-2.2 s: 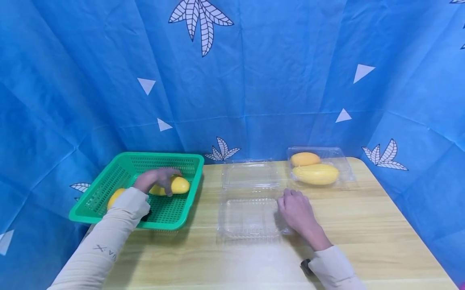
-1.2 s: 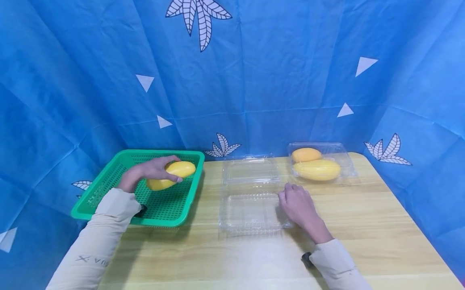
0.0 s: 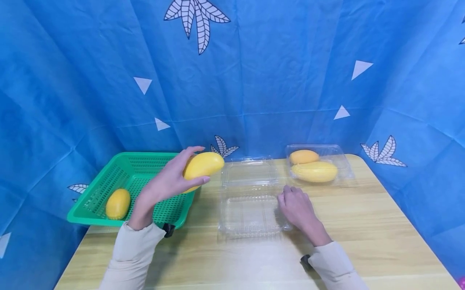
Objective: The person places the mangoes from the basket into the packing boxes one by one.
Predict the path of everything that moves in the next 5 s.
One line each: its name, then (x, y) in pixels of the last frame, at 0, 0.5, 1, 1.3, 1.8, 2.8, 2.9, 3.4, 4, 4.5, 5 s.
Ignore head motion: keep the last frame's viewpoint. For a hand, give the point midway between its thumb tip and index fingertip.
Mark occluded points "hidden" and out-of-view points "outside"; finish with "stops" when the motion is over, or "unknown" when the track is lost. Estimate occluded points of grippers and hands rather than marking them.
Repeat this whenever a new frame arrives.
large yellow mango: (201, 170) (214, 175) (223, 175) (230, 175) (235, 179) (252, 203) (253, 205) (257, 215) stops
left hand: (204, 164) (219, 165) (223, 161) (228, 162) (232, 165) (253, 201) (254, 203) (256, 213) stops

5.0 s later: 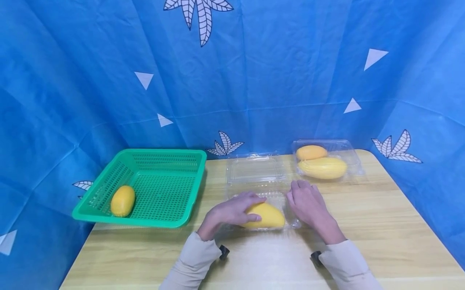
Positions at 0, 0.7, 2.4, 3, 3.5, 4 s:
left hand: (261, 211) (244, 191) (133, 159) (128, 176) (129, 189) (127, 194)

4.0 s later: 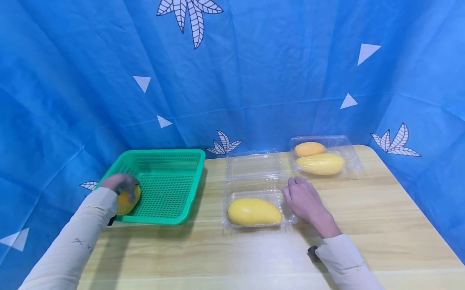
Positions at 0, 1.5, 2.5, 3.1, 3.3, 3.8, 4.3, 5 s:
small orange-yellow mango: (128, 199) (134, 181) (141, 168) (153, 163) (157, 165) (166, 161) (180, 162) (194, 163)
left hand: (131, 193) (142, 173) (144, 157) (153, 157) (157, 157) (167, 155) (181, 156) (197, 160)

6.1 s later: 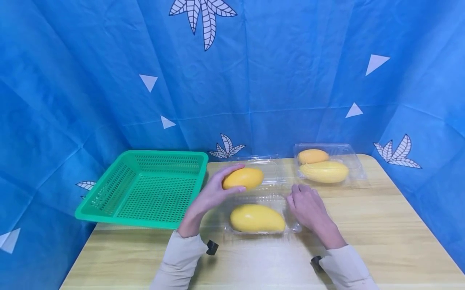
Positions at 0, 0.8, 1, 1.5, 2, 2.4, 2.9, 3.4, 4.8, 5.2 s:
small orange-yellow mango: (243, 180) (262, 193) (265, 194) (268, 198) stops
left hand: (242, 177) (259, 189) (263, 191) (267, 193) (260, 194) (256, 193) (250, 190) (228, 173) stops

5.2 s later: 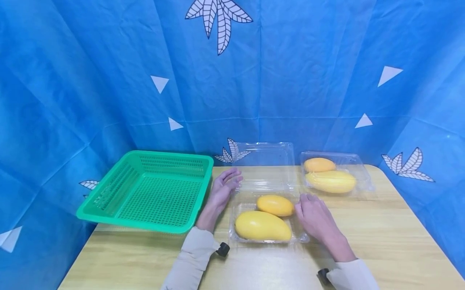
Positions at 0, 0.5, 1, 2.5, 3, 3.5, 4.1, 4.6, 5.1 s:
large yellow mango: (262, 226) (263, 226) (261, 219) (256, 201) stops
small orange-yellow mango: (275, 205) (275, 205) (274, 199) (267, 185) stops
clear plastic clamshell box: (266, 203) (267, 202) (266, 199) (259, 192) stops
left hand: (234, 176) (233, 173) (234, 169) (246, 193) (248, 199) (245, 202) (245, 199) (266, 221) (280, 230)
right hand: (297, 207) (296, 207) (295, 201) (285, 185) (290, 191) (291, 203) (291, 212) stops

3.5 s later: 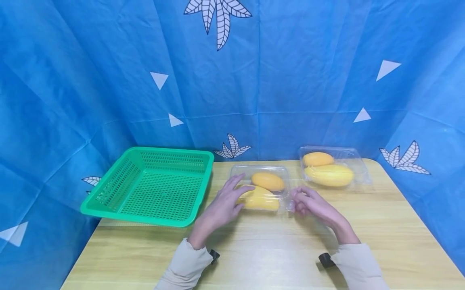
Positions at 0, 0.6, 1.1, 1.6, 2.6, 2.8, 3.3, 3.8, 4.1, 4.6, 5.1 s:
large yellow mango: (255, 198) (257, 198) (255, 198) (255, 198) (256, 196) (257, 193) (258, 190) (257, 188) stops
small orange-yellow mango: (268, 181) (268, 181) (268, 182) (268, 182) (269, 179) (270, 176) (270, 174) stops
clear plastic clamshell box: (259, 189) (259, 189) (258, 189) (259, 190) (260, 188) (261, 185) (261, 183) (261, 180) stops
left hand: (246, 198) (246, 195) (267, 216) (281, 224) (287, 206) (288, 204) (290, 200) (288, 197) stops
right hand: (291, 198) (291, 207) (290, 209) (291, 209) (292, 205) (293, 203) (293, 199) (291, 197) stops

